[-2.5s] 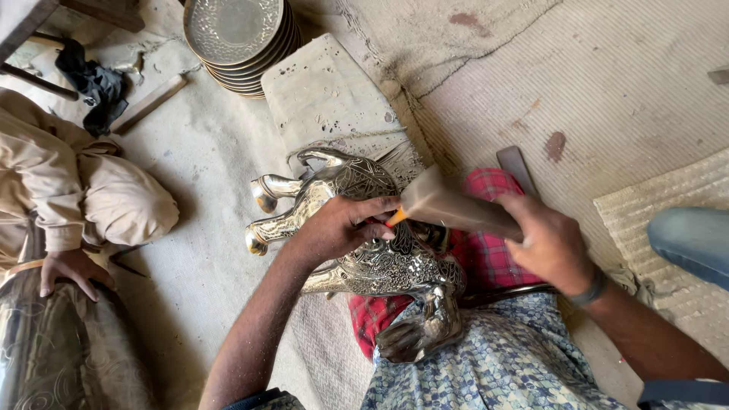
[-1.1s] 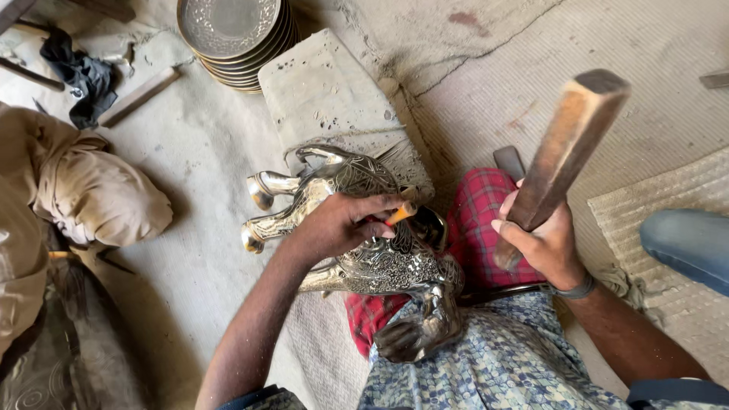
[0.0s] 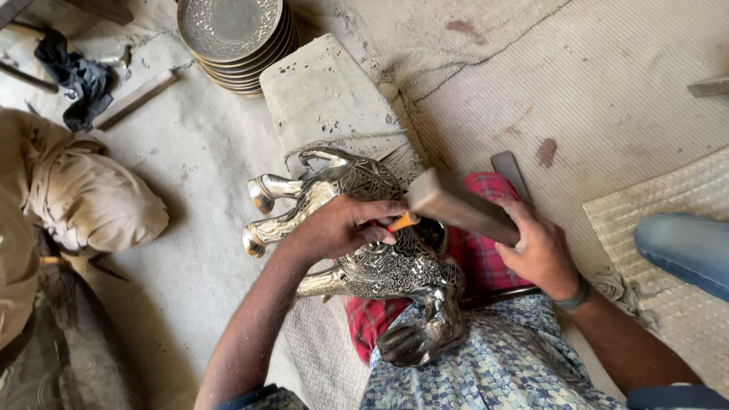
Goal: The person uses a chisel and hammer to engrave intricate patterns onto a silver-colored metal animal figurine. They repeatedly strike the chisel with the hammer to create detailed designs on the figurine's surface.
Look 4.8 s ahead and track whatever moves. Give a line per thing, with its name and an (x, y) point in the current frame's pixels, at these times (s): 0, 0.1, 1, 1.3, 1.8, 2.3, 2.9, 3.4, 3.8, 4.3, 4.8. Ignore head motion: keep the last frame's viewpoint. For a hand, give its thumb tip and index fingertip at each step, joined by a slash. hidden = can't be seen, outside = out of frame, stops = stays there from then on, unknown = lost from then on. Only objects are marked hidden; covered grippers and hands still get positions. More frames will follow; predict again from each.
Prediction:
wooden stick mallet: (469, 212) (540, 182) (521, 163) (507, 187) (483, 200) (497, 212) (509, 169) (483, 200) (467, 205) (454, 207) (503, 196)
small orange-handled chisel: (400, 223) (401, 224) (401, 213) (401, 215) (400, 215) (399, 218) (408, 217) (411, 218) (383, 210) (389, 224) (397, 225)
left hand: (390, 238)/(412, 210) (391, 238)/(414, 211) (399, 238)/(404, 202) (398, 237)/(405, 203) (395, 234)/(406, 201) (392, 233)/(406, 202) (403, 238)/(410, 210) (402, 238)/(415, 206) (383, 225)/(386, 203) (383, 243)/(396, 212) (389, 245)/(405, 215)
right hand: (493, 235)/(501, 209) (493, 233)/(508, 199) (491, 222)/(491, 191) (506, 226)/(507, 185) (506, 228)/(508, 190) (515, 227)/(518, 188) (483, 217)/(487, 187) (503, 225)/(508, 199) (491, 232)/(494, 195) (468, 245)/(472, 207) (495, 244)/(495, 211)

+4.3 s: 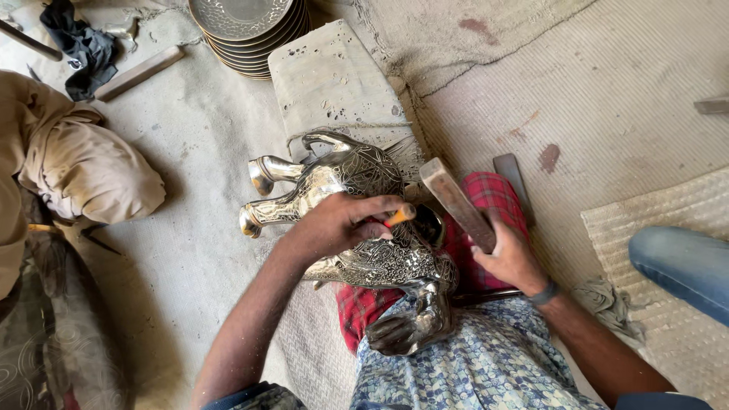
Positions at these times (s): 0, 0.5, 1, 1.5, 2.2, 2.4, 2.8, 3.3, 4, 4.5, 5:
wooden stick mallet: (460, 207) (511, 199) (572, 187) (460, 215) (506, 219) (499, 218) (474, 229) (458, 190) (480, 160) (448, 150) (486, 150)
small orange-handled chisel: (398, 218) (406, 219) (404, 221) (417, 221) (417, 223) (417, 223) (411, 225) (363, 214) (368, 213) (361, 211) (349, 211)
left hand: (390, 236)/(406, 206) (396, 239)/(414, 209) (391, 240)/(413, 210) (408, 236)/(426, 208) (403, 238)/(422, 210) (404, 239)/(423, 210) (402, 235)/(419, 215) (377, 229)/(360, 200) (381, 224)/(362, 193) (377, 225)/(361, 196) (367, 224)/(348, 199)
right hand: (472, 245)/(478, 208) (499, 246)/(502, 213) (506, 245)/(518, 231) (485, 249)/(495, 209) (494, 266)/(502, 239) (500, 260)/(514, 233) (498, 259)/(506, 233) (499, 208)/(482, 171) (487, 169)/(452, 134) (486, 176)/(445, 119) (517, 165)/(465, 123)

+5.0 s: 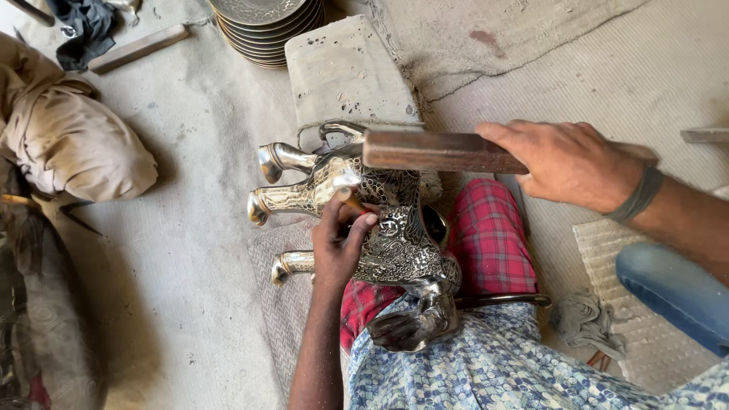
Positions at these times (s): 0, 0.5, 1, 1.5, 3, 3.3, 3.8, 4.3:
wooden stick mallet: (496, 154) (490, 137) (493, 145) (473, 168) (457, 200) (410, 162) (500, 150) (455, 168)
small orange-handled chisel: (354, 203) (358, 206) (360, 208) (360, 203) (344, 217) (344, 222) (347, 228) (355, 221)
left hand: (371, 217)/(354, 191) (372, 218)/(353, 193) (369, 219)/(356, 191) (375, 215)/(359, 189) (367, 221)/(336, 207) (367, 224)/(338, 211) (368, 223)/(343, 211) (375, 224)/(355, 213)
right hand: (523, 171)/(479, 126) (495, 148)/(442, 110) (484, 150)/(433, 104) (509, 193)/(488, 145) (478, 247)/(473, 193) (457, 170)/(425, 125) (475, 168)/(416, 139) (504, 152)/(462, 128)

